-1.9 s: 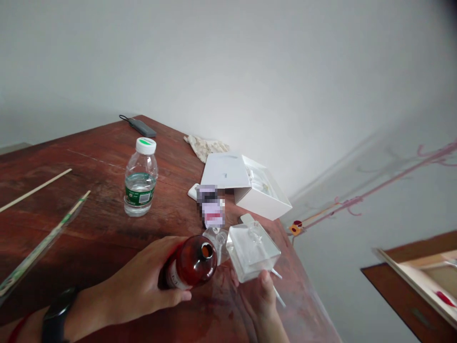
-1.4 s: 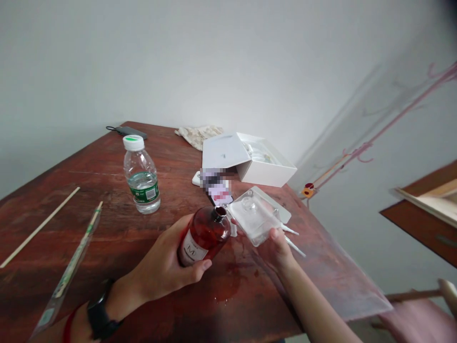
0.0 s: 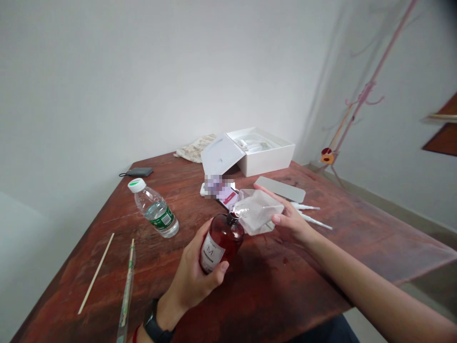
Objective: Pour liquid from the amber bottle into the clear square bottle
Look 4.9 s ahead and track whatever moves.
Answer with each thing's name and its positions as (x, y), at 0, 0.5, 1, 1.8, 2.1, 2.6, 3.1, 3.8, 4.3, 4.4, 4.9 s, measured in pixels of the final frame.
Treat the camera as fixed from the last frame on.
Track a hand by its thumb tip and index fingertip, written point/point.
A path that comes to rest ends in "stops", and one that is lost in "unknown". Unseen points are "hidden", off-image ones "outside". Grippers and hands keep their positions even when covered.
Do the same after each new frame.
amber glass bottle with white label: (221, 243) (224, 246) (227, 248) stops
left hand: (225, 260)/(217, 222) (227, 261)/(218, 224) (230, 264)/(223, 226) (229, 267)/(221, 227) (229, 267)/(221, 225) (230, 267)/(223, 226) stops

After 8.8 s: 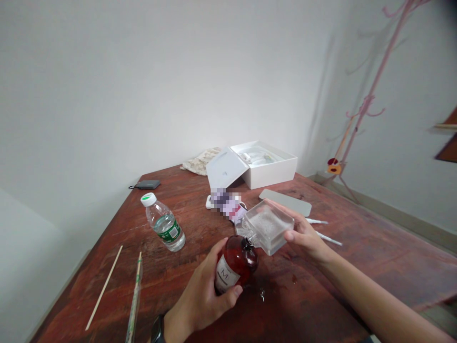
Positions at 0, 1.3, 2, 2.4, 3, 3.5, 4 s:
left hand: (240, 288)/(232, 241) (240, 290)/(231, 241) (240, 290)/(232, 242) (238, 291)/(231, 242) (240, 294)/(231, 241) (240, 295)/(231, 243) (243, 299)/(233, 243)
right hand: (283, 232)/(263, 203) (284, 233)/(262, 203) (284, 235)/(264, 202) (284, 237)/(266, 201) (287, 235)/(265, 202) (287, 233)/(265, 203) (291, 234)/(274, 203)

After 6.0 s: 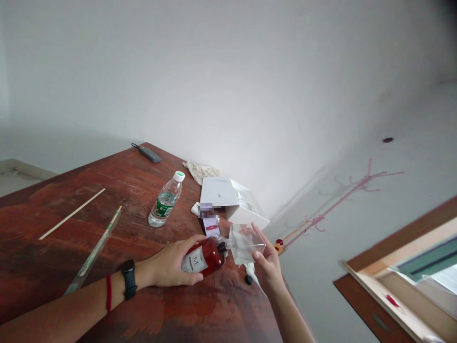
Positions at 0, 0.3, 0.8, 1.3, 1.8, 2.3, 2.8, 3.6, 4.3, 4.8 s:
clear square bottle: (246, 243) (244, 242) (243, 238) (242, 236) (241, 235) (240, 235) (239, 235) (233, 235) (230, 235) (228, 235)
right hand: (253, 252)/(250, 228) (252, 247)/(249, 225) (250, 246)/(249, 221) (249, 244)/(248, 220) (247, 243)/(247, 217) (247, 243)/(247, 218) (245, 244)/(245, 217) (238, 245)/(238, 217) (235, 247)/(234, 216) (232, 249)/(231, 215)

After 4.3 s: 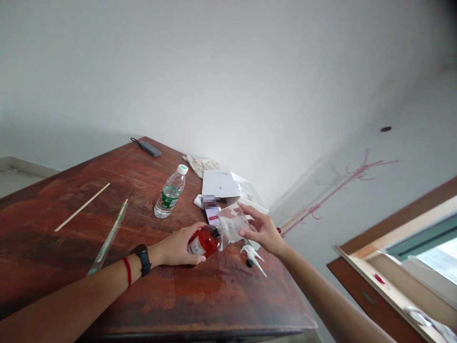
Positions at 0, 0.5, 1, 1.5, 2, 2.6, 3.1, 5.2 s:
amber glass bottle with white label: (204, 242) (204, 242) (204, 243) (205, 242) (205, 242) (203, 241) (199, 228) hidden
clear square bottle: (233, 223) (232, 222) (231, 223) (230, 223) (229, 223) (236, 233) (230, 234) (236, 221)
left hand: (203, 263)/(210, 230) (202, 263)/(209, 230) (201, 263)/(209, 230) (201, 263)/(210, 229) (201, 264)/(210, 231) (201, 261)/(211, 229) (201, 244)/(202, 214) unknown
right hand: (238, 233)/(236, 205) (236, 234)/(234, 205) (235, 238)/(231, 205) (234, 241)/(229, 205) (233, 243)/(227, 206) (234, 247)/(238, 213) (232, 242)/(237, 227) (232, 224)/(240, 219)

